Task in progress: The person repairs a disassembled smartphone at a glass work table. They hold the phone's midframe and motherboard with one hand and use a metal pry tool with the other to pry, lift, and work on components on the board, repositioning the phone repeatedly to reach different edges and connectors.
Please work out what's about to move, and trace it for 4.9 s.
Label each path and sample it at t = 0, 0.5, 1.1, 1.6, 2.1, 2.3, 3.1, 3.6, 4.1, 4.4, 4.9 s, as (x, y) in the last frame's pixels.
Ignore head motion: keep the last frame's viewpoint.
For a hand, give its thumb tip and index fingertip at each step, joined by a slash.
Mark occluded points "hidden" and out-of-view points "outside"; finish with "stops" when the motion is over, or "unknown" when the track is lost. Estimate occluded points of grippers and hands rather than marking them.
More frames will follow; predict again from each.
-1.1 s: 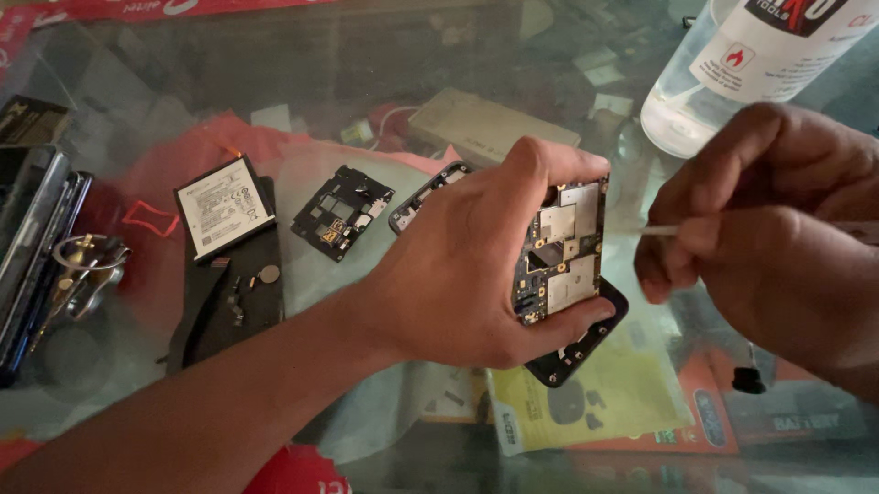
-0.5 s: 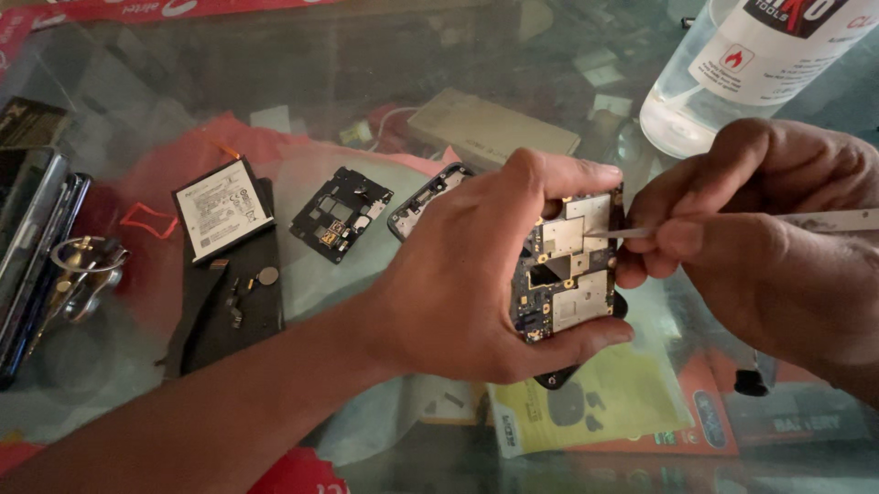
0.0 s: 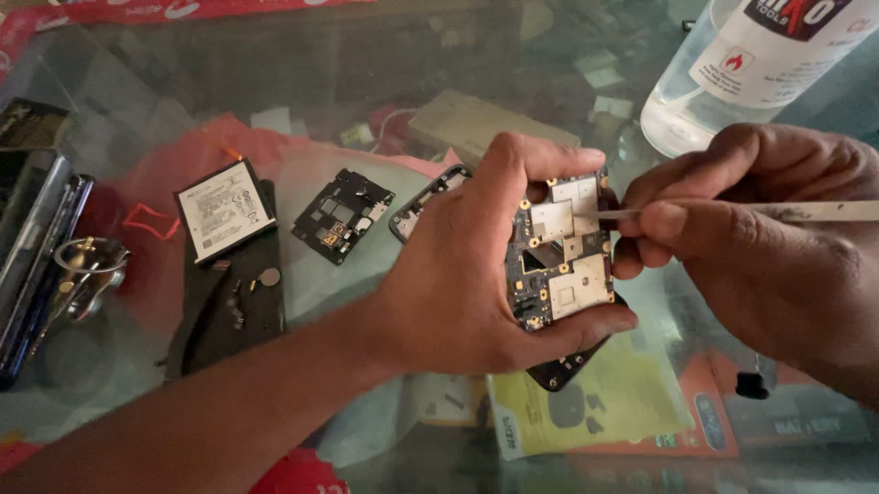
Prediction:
phone motherboard with silver shields: (560, 251) (573, 273) (567, 255) (561, 241) (575, 285) (569, 265) (540, 213) (538, 224) (522, 193) (542, 221) (557, 241)
thin metal pry tool: (731, 213) (736, 209) (736, 190) (724, 185) (734, 199) (736, 176) (722, 166) (715, 167) (663, 189) (662, 234) (665, 237)
left hand: (622, 327)/(575, 172) (636, 353)/(588, 185) (620, 332)/(587, 175) (627, 325)/(573, 164) (630, 378)/(614, 209) (627, 363)/(605, 186) (576, 249)/(584, 143) (584, 238)/(590, 167) (558, 191)/(561, 137) (583, 270)/(569, 147) (576, 303)/(587, 194)
right hand: (669, 210)/(674, 217) (695, 212)/(688, 218) (725, 200)/(707, 204) (712, 190)/(681, 180) (730, 208)/(688, 208) (717, 191)/(679, 185) (747, 141)/(725, 148) (743, 140)/(726, 145) (637, 196)/(649, 163) (617, 230)/(614, 233) (560, 289)/(640, 259)

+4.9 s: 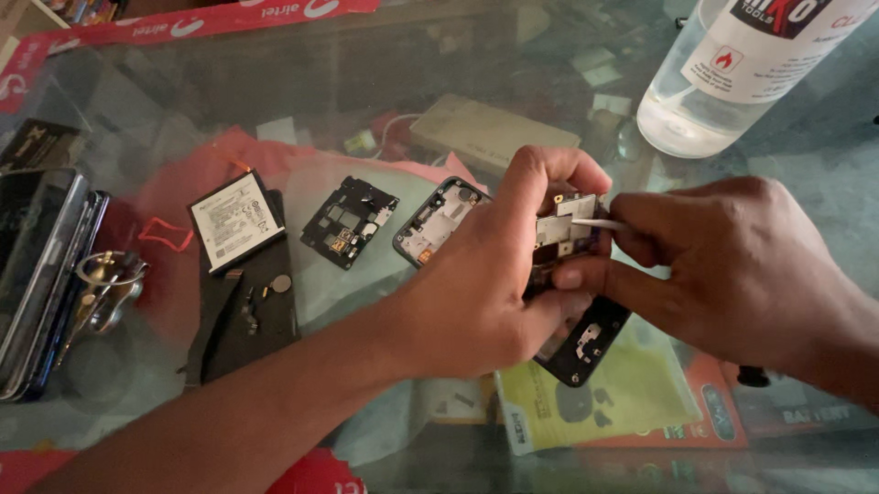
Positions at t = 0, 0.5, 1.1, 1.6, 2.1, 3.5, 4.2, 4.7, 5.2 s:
phone motherboard with silver shields: (560, 239) (560, 237) (560, 235) (554, 233) (559, 263) (549, 221) (550, 178) (555, 237) (551, 247)
thin metal pry tool: (668, 231) (670, 230) (673, 225) (670, 216) (669, 229) (670, 209) (692, 168) (693, 213) (687, 228)
left hand: (581, 299)/(588, 191) (572, 278)/(589, 185) (568, 261)/(594, 175) (573, 284)/(573, 180) (582, 302)/(590, 211) (537, 258)/(538, 189) (576, 218)/(571, 240) (566, 272)/(536, 287) (560, 290)/(540, 297)
right hand: (565, 285)/(644, 254) (583, 271)/(651, 255) (595, 264)/(667, 254) (587, 275)/(676, 245) (588, 306)/(666, 247) (628, 207)/(608, 218) (645, 182)/(656, 191) (640, 231)/(665, 248) (636, 242)/(689, 257)

